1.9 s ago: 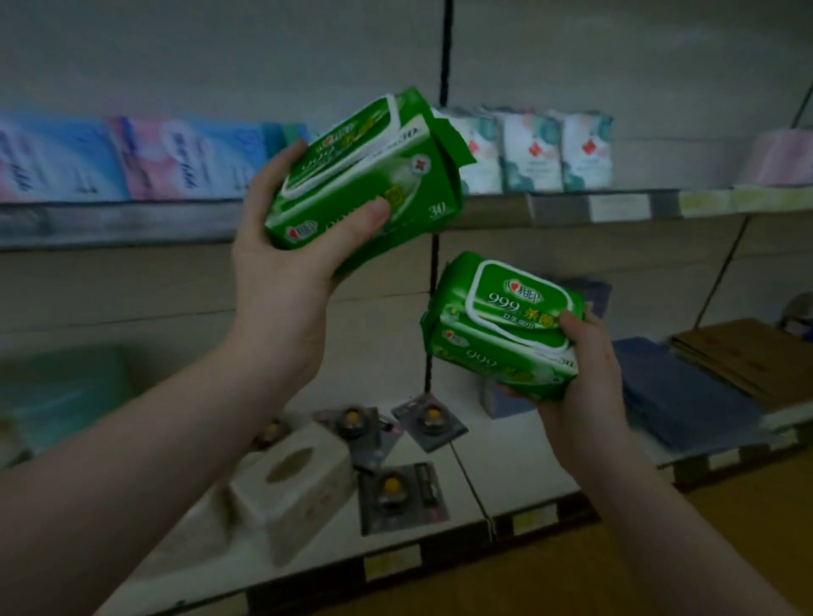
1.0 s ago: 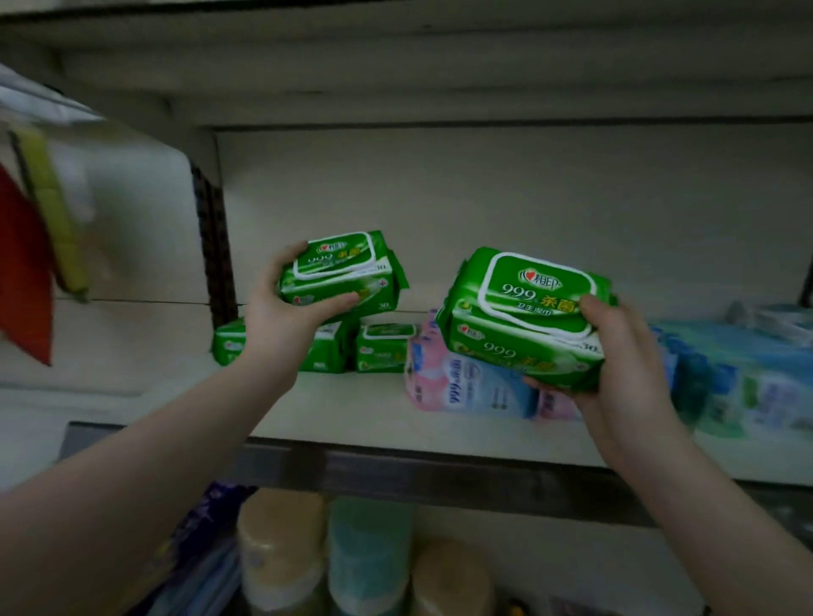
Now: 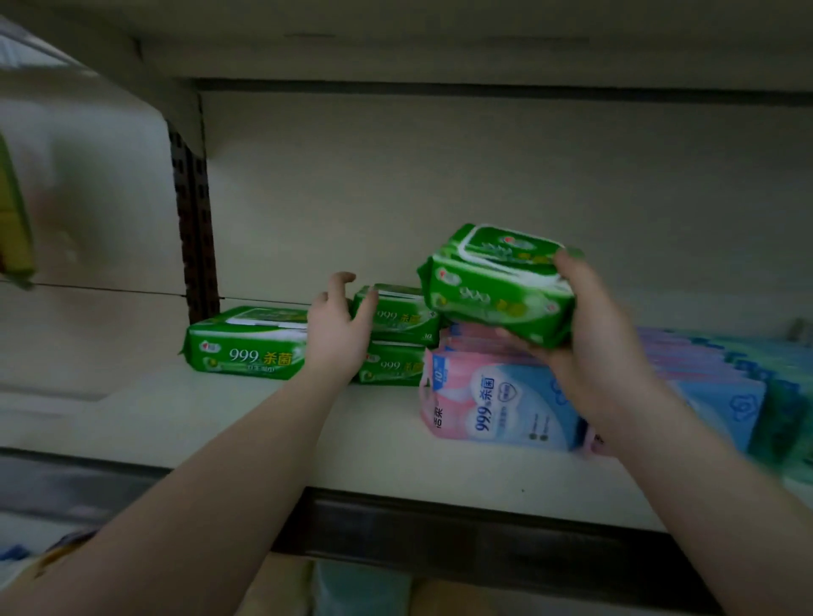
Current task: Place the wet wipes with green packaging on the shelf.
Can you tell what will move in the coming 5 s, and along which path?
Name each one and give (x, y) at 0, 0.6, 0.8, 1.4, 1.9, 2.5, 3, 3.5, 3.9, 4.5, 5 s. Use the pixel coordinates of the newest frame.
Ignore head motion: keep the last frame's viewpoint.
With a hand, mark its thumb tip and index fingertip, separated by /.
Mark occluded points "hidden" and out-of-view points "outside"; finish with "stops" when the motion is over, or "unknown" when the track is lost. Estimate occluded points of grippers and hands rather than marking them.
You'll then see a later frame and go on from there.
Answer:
small green wet wipes pack: (498, 285) (394, 268) (394, 273) (406, 273) stops
left hand: (374, 287)/(355, 272) (384, 294)/(361, 264) (388, 304)/(365, 275) (536, 310)/(505, 288) outside unknown
right hand: (548, 256)/(528, 258) (428, 236)/(417, 263) (431, 250)/(431, 267) (643, 278)/(642, 278) unknown

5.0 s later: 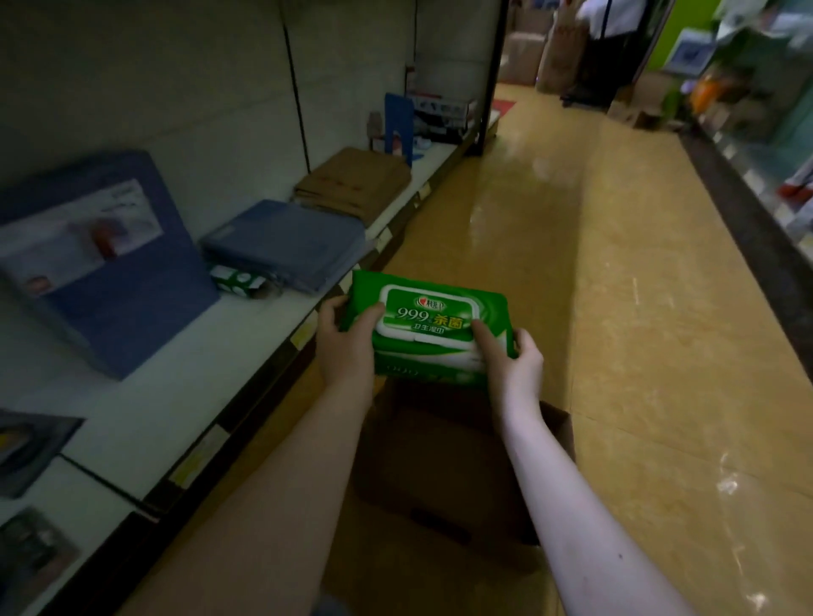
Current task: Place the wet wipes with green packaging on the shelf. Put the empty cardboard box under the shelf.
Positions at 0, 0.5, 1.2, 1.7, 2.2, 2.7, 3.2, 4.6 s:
large green wet wipes pack: (429, 328) (79, 64) hidden hidden hidden hidden hidden hidden
left hand: (380, 301)/(358, 295) outside unknown
right hand: (475, 318)/(492, 319) (262, 79)/(273, 83) unknown

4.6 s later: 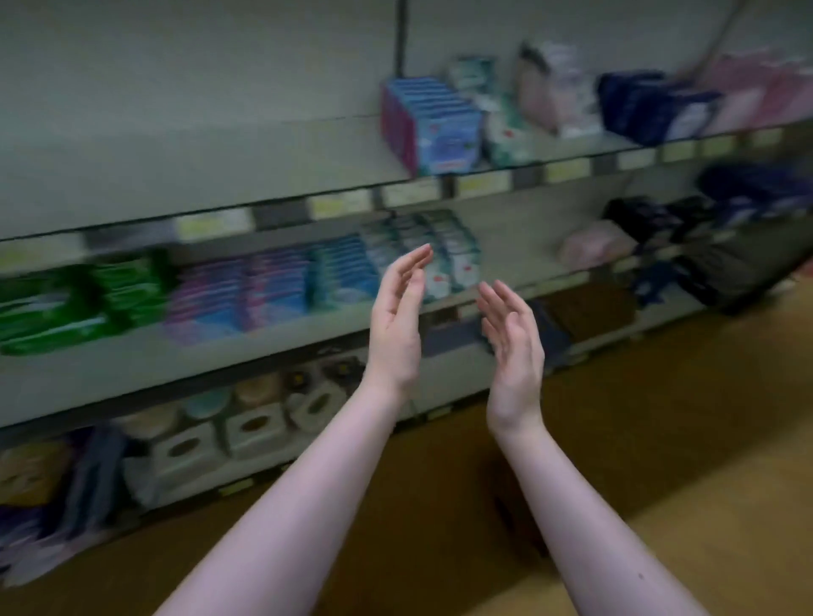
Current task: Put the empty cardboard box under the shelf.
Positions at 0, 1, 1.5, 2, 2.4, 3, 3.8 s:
open brown cardboard box: (521, 508) (521, 508) (525, 526) (548, 515) (582, 446) (573, 371) (538, 342)
left hand: (419, 271)/(432, 248) (599, 404)/(601, 407) (536, 459)/(526, 448) (567, 442)/(559, 433) (594, 372)/(581, 366) (573, 333)/(550, 327) (545, 344)/(529, 341)
right hand: (509, 311)/(492, 282) (674, 485)/(670, 478) (601, 547)/(603, 552) (629, 530)/(633, 534) (693, 440)/(698, 434) (662, 339)/(658, 337) (592, 326)/(590, 320)

